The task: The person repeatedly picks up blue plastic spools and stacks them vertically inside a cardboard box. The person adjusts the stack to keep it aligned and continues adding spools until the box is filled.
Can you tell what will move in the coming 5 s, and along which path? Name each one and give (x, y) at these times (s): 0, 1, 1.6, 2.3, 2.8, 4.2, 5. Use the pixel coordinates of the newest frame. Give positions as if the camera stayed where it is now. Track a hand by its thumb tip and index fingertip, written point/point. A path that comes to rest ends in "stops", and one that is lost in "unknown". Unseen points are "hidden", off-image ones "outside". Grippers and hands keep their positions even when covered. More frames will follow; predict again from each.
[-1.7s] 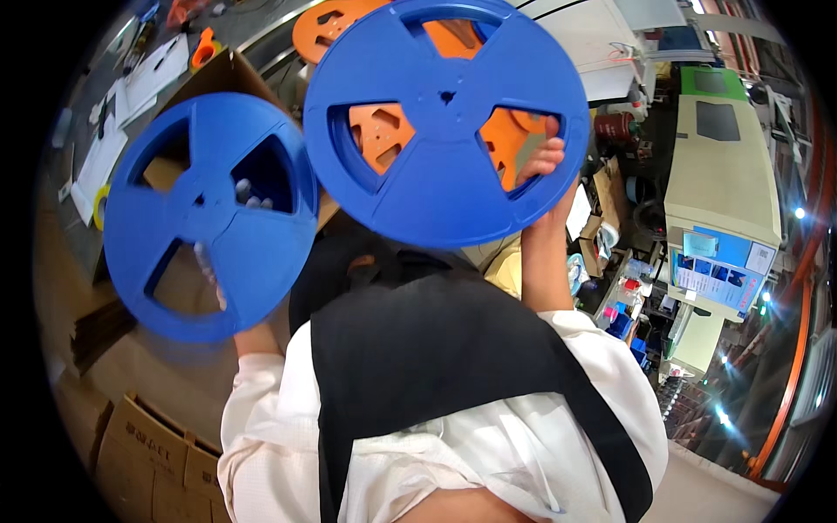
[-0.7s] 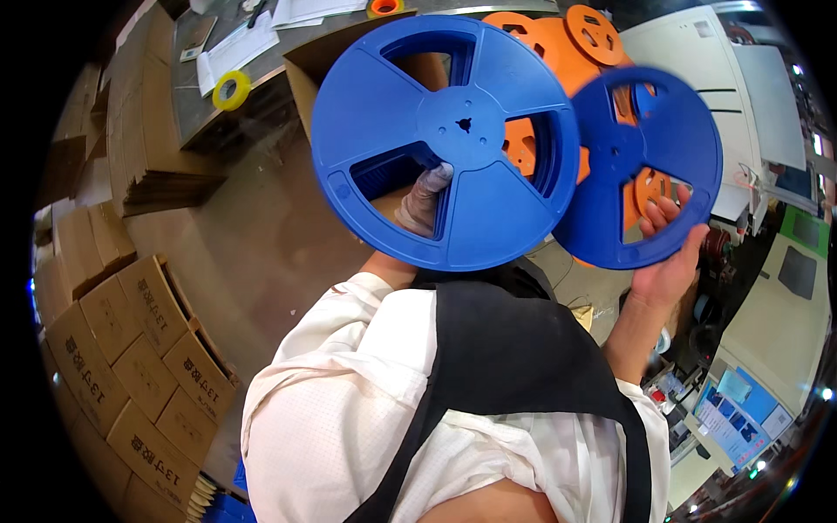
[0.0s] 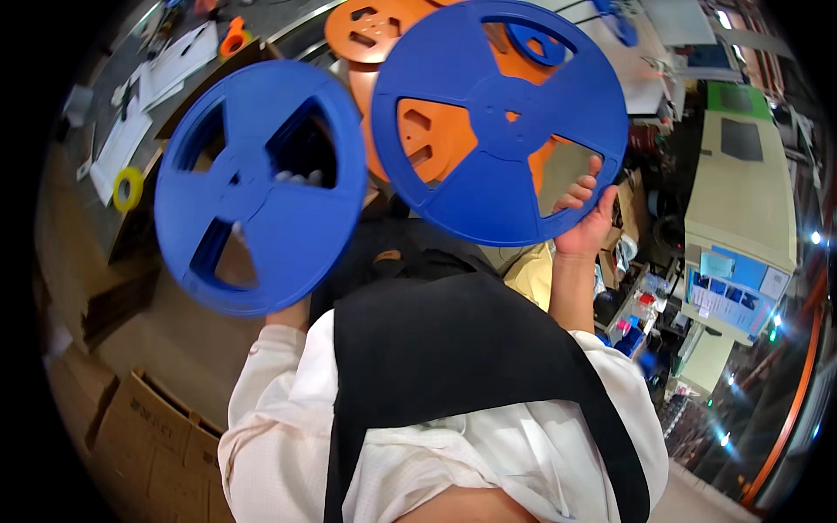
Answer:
stack of blue plastic spools: (249, 183) (303, 154) (331, 139) (302, 152) (299, 182) (320, 174) (237, 155)
blue plastic spool: (505, 120) (330, 116) (325, 127) (304, 137) (324, 150) hidden hidden
left hand: (270, 185)/(283, 167) (305, 196)/(315, 181) (316, 223)/(325, 208) (319, 217)/(328, 199) (333, 191)/(341, 173) (284, 210)/(267, 229) (330, 200)/(312, 194)
right hand: (615, 189)/(594, 158) (313, 284)/(291, 212) (321, 330)/(282, 282) (360, 286)/(332, 218) (322, 257)/(309, 210) (351, 182)/(352, 169) (259, 163)/(260, 154)

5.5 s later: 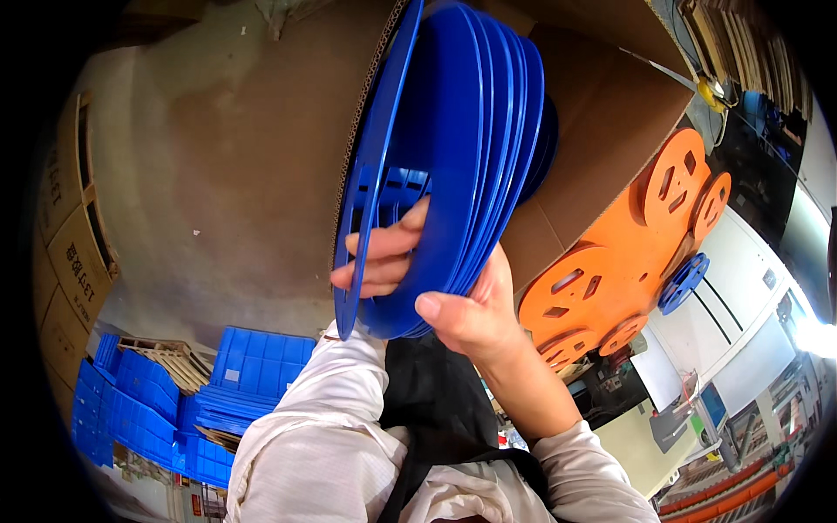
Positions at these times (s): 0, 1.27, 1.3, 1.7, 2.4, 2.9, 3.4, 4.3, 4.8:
stack of blue plastic spools: (445, 163) (409, 127) (410, 127) (408, 125) (410, 125) (415, 129) (408, 124) stops
left hand: (420, 235)/(390, 207) (403, 187)/(397, 157) (399, 187)/(395, 157) (414, 169)/(417, 140) (427, 169)/(417, 141) (437, 179)/(432, 154) (408, 194)/(405, 154) (356, 240)/(347, 211) (334, 221)/(333, 192)
right hand: (425, 296)/(405, 202) (470, 216)/(497, 188) (472, 213)/(499, 186) (481, 173)/(491, 162) (473, 200)/(492, 177) (465, 198)/(475, 172) (474, 178)/(499, 147) (435, 160)/(442, 140) (424, 141)/(437, 124)

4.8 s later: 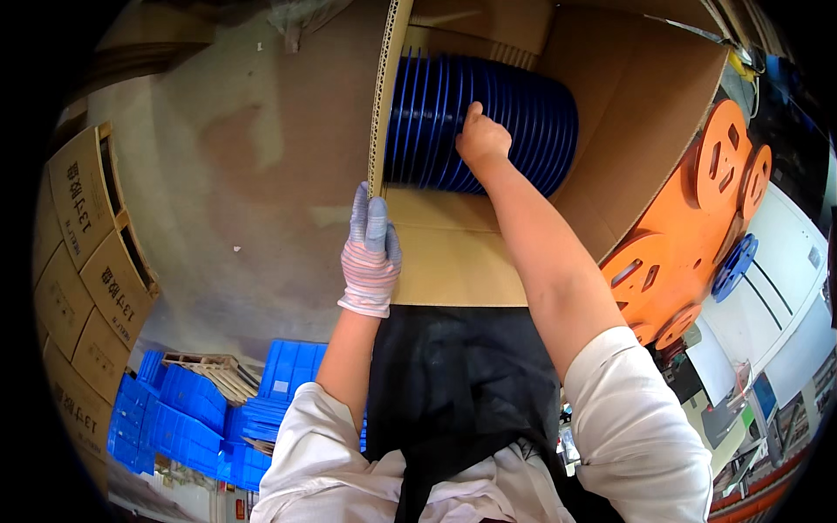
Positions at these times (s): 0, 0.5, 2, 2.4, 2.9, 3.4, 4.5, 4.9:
blue plastic spool: (468, 120) (512, 158) (588, 73) stops
right hand: (466, 136)/(477, 117) (561, 205)/(578, 172) (615, 141)/(640, 120) (500, 166)/(505, 145) (422, 156)/(455, 116) (446, 153)/(463, 139) (500, 198)/(516, 159) (448, 166)/(429, 130)

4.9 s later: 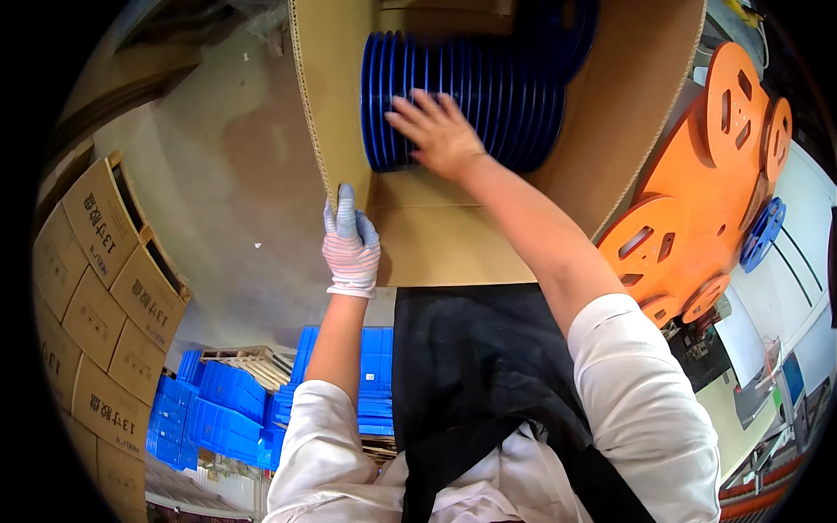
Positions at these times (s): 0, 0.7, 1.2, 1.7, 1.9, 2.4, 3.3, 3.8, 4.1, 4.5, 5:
blue plastic spool: (557, 29) (557, 29) (557, 29) (557, 29) (557, 29) (557, 29) (557, 29) (557, 29) (557, 29) (544, 23) (604, 65)
left hand: (354, 219)/(345, 187) (357, 220)/(350, 186) (353, 221)/(348, 190) (351, 218)/(343, 186) (349, 217)/(341, 186) (350, 218)/(340, 187) (387, 228)/(379, 202) (411, 170)/(380, 135) (434, 155)/(430, 118) (449, 140)/(463, 101) (445, 133)/(451, 96)
right hand: (429, 147)/(401, 114) (463, 174)/(434, 143) (495, 184)/(502, 147) (470, 167)/(489, 118) (479, 183)/(486, 135) (485, 187)/(490, 142) (445, 114)/(463, 103) (448, 110)/(461, 100) (552, 55)/(579, 40) (549, 38)/(573, 26) (671, 123)/(648, 82)

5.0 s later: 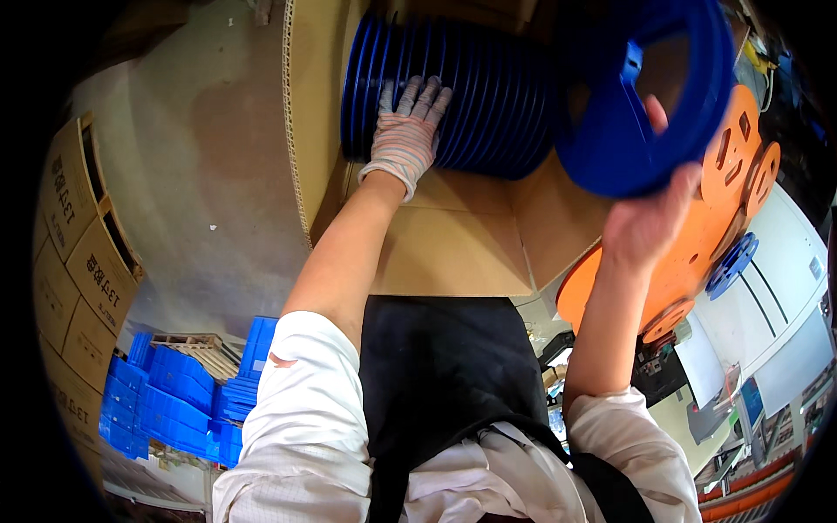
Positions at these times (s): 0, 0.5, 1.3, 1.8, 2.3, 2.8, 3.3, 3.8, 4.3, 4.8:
blue plastic spool: (634, 85) (591, 110) (584, 123) (585, 125) (587, 126) (550, 116) (452, 93) (445, 85) (440, 85) (431, 82)
left hand: (430, 126)/(445, 87) (415, 127)/(430, 89) (395, 125)/(417, 91) (394, 125)/(412, 91) (410, 127)/(406, 108) (430, 129)/(427, 101) (418, 229)/(421, 202) (316, 173)/(272, 131) (311, 173)/(278, 136) (311, 173)/(282, 138)
right hand: (692, 160)/(672, 112) (692, 247)/(651, 225) (677, 246)/(643, 234) (677, 247)/(642, 233) (675, 248)/(642, 234) (649, 235)/(598, 213) (455, 182)/(481, 148) (429, 99)/(467, 59) (422, 139)/(441, 95) (405, 90)/(421, 61)

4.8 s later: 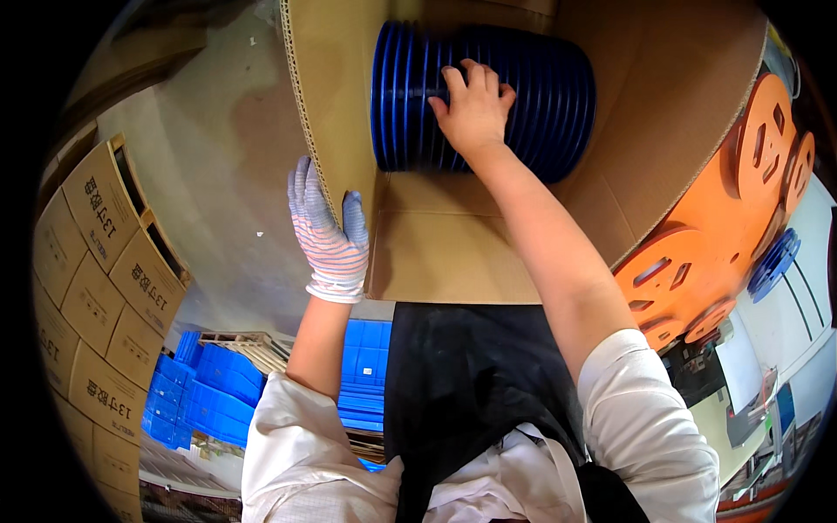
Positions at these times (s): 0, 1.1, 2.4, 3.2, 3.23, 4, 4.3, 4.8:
stack of blue plastic spools: (438, 97) (443, 99) (449, 97) (409, 99) (410, 99) (449, 104) stops
blue plastic spool: (460, 92) (457, 95) (456, 92) (535, 87) (540, 86) (387, 86) (389, 84) (384, 71)
left hand: (349, 195)/(317, 166) (353, 190)/(324, 164) (358, 193)/(326, 164) (423, 154)/(390, 127) (422, 147)/(387, 121) (449, 216)/(441, 184) (432, 170)/(412, 137) (422, 91)/(400, 75)
right hand: (436, 100)/(448, 70) (471, 183)/(483, 137) (440, 90)/(452, 81) (652, 195)/(641, 170) (656, 201)/(645, 174) (443, 173)/(453, 138) (448, 98)/(457, 87) (457, 142)/(461, 119)

